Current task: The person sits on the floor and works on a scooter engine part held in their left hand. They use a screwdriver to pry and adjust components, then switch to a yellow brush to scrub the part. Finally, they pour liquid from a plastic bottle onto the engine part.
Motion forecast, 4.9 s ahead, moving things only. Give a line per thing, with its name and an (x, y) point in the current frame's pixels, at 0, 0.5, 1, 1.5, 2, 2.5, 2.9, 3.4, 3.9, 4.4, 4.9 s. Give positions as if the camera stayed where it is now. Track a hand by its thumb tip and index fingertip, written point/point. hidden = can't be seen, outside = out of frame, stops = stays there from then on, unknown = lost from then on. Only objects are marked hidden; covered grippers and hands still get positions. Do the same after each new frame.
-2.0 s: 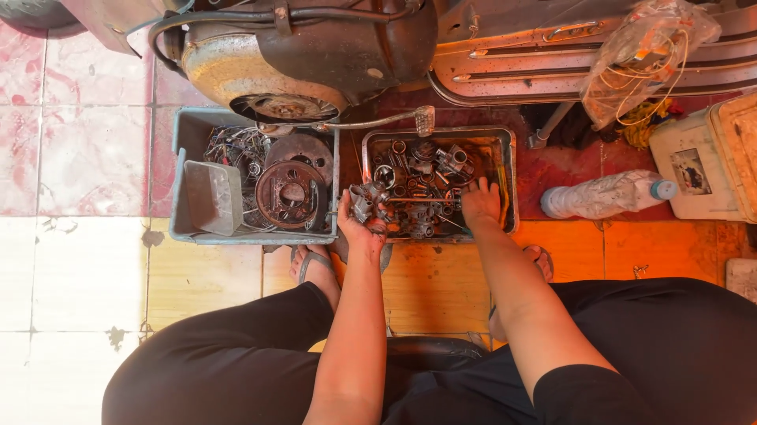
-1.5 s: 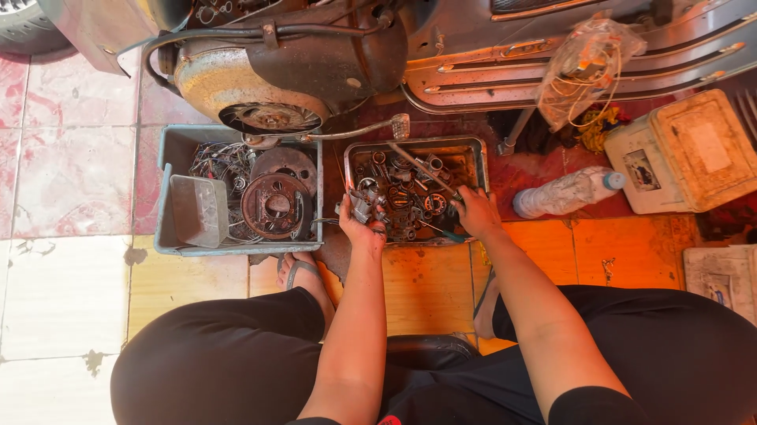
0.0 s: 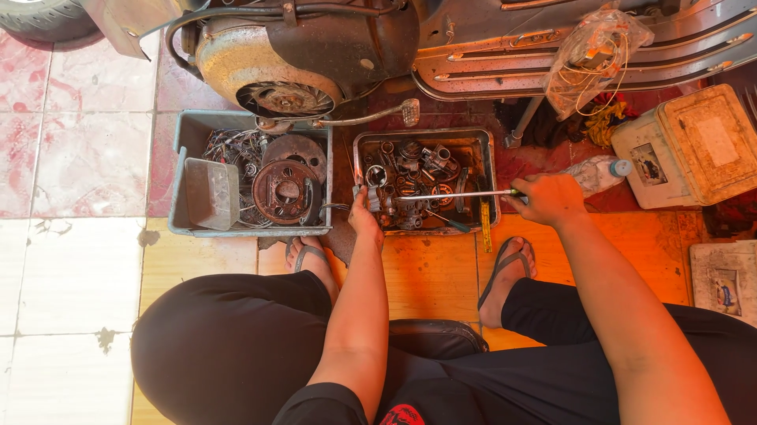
grey metal carburetor body: (380, 202) (377, 200) (380, 204) (400, 203) (393, 212) (383, 210) (389, 199) (398, 201) (395, 194) (399, 198) (396, 204)
long screwdriver with green and black handle: (485, 194) (486, 191) (465, 215) (395, 191) (385, 202) (374, 203) (384, 201) (393, 208) (390, 202) (400, 204) (475, 173)
small dark metal engine part: (409, 215) (409, 215) hidden hidden hidden hidden (425, 189) (493, 143) (465, 147) (465, 154) (465, 154)
left hand: (367, 187)/(368, 190) (366, 187)/(367, 191) (362, 190)/(372, 192) (388, 185)/(400, 180) (381, 194)/(390, 190) (366, 195)/(372, 193) (374, 187)/(381, 189) (383, 186)/(391, 193) (379, 179)/(387, 186) (379, 186)/(391, 187) (379, 189)/(389, 192)
right hand: (512, 201)/(518, 191) (510, 199)/(518, 190) (485, 219)/(495, 211) (438, 214)/(439, 200) (414, 230)/(411, 194) (403, 234)/(402, 196) (415, 203)/(423, 190) (483, 153)/(503, 146) (458, 156)/(477, 145) (403, 240)/(409, 219) (486, 180)/(498, 181)

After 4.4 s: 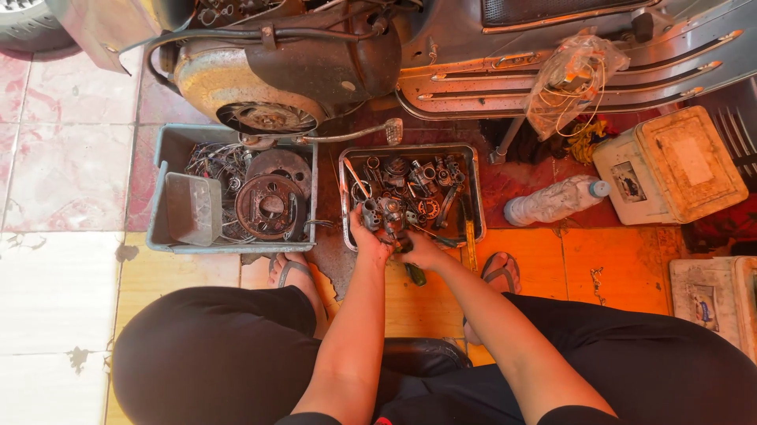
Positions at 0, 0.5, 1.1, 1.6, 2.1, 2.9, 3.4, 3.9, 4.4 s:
grey metal carburetor body: (384, 216) (381, 223) (380, 225) (383, 226) (382, 227) (380, 225) (374, 228) stops
long screwdriver with green and black handle: (386, 222) (460, 193) (478, 204) (484, 194) (480, 194) (480, 206) (472, 200) stops
left hand: (364, 204)/(377, 204) (364, 208)/(375, 210) (368, 209)/(373, 215) (366, 212)/(373, 218) (369, 212)/(375, 219) (372, 212)/(372, 215) stops
right hand: (389, 258)/(395, 237) (470, 201)/(482, 202) (501, 202)/(500, 199) (512, 191)/(512, 187) (507, 193)/(508, 188) (500, 208)/(507, 197) (500, 201)/(505, 193) (501, 211)/(509, 201) (506, 204)/(511, 195)

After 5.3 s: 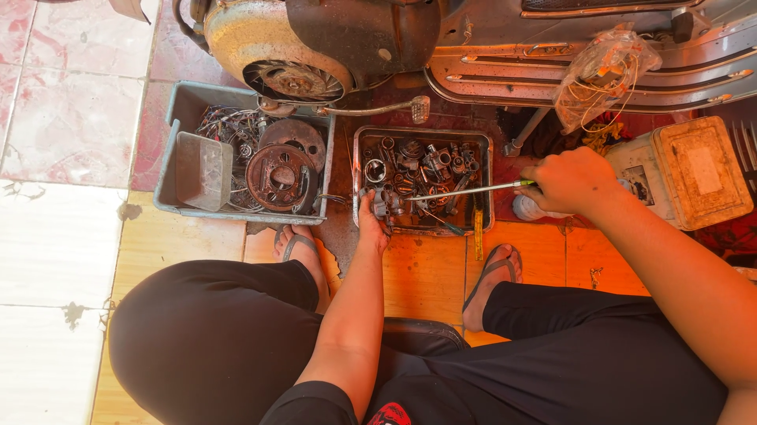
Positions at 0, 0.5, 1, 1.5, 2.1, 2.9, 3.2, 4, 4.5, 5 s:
grey metal carburetor body: (387, 203) (387, 203) (389, 204) (389, 203) (390, 203) (390, 202) (393, 204) (383, 198) (394, 204) (402, 209)
long screwdriver with green and black handle: (497, 187) (497, 186) (498, 187) (498, 187) (499, 186) (495, 195) (495, 195) (490, 183) (497, 193) (503, 203)
left hand: (375, 190)/(380, 194) (375, 191)/(378, 194) (378, 191)/(379, 195) (379, 191)/(380, 195) (378, 191)/(380, 195) (375, 191)/(381, 191) (376, 193)/(381, 192) (368, 185)/(375, 188) (385, 191)/(384, 191) (395, 197)/(396, 193)
right hand: (527, 192)/(529, 179) (527, 194)/(531, 181) (528, 195)/(529, 181) (529, 193)/(528, 178) (527, 193)/(528, 177) (543, 200)/(534, 182) (540, 200)/(534, 180) (524, 187)/(521, 172) (537, 198)/(535, 182) (542, 203)/(547, 199)

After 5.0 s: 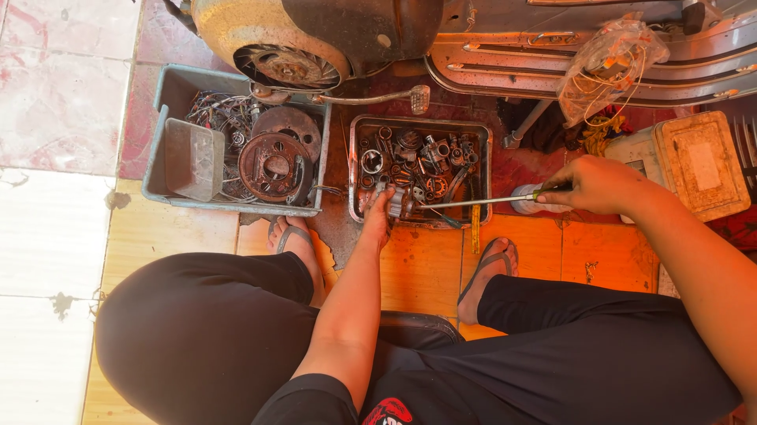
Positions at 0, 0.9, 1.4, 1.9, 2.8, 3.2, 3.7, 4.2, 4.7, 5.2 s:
grey metal carburetor body: (399, 203) (377, 182) (375, 184) (381, 192) stops
long screwdriver with green and black handle: (503, 199) (488, 179) (491, 173) (494, 166) (490, 155) (491, 157) (493, 161) stops
left hand: (392, 191)/(393, 186) (362, 171)/(369, 168) (360, 171)/(374, 169) (365, 178)/(377, 178) stops
right hand: (543, 201)/(548, 197) (534, 188)/(544, 176) (541, 168)/(547, 171) (546, 156)/(546, 130) (558, 140)/(550, 105) (549, 142)/(545, 121) (547, 157)/(547, 116) (542, 162)/(541, 126) (540, 139)/(551, 141) (535, 163)/(548, 131)

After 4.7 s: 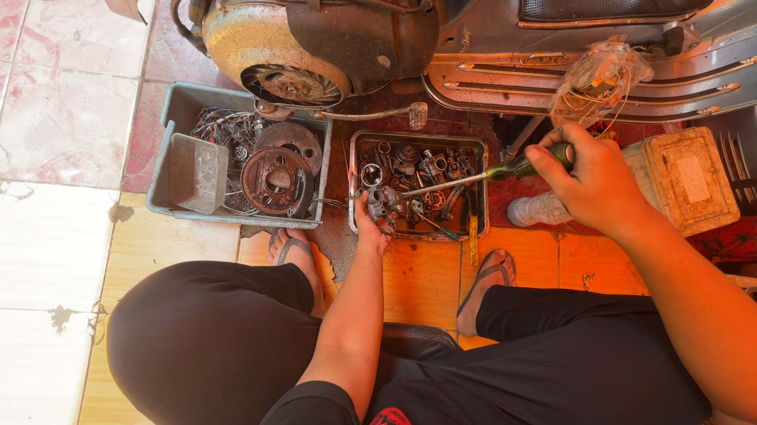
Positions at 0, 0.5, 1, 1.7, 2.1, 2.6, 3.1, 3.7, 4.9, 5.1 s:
grey metal carburetor body: (383, 203) (386, 204) (384, 204) (383, 204) (386, 205) (390, 201) (385, 225) (387, 213) (393, 218) (393, 217)
long screwdriver with green and black handle: (488, 174) (486, 175) (483, 178) (483, 176) (482, 177) (432, 200) (432, 200) (430, 213) (497, 200) (497, 199)
left hand: (368, 192)/(378, 192) (370, 193)/(382, 191) (368, 193)/(381, 191) (366, 193)/(384, 191) (370, 194)/(382, 194) (375, 183)/(386, 183) (373, 213)/(383, 218) (371, 200)/(379, 206) (383, 204)/(384, 201) (384, 205)/(384, 201)
right hand: (533, 152)/(543, 154) (528, 175)/(540, 145) (532, 179)/(532, 147) (529, 179)/(533, 142) (524, 185)/(527, 141) (491, 192)/(486, 183) (412, 243)/(430, 243) (424, 225)/(427, 240) (475, 208)/(478, 210) (477, 208)/(480, 211)

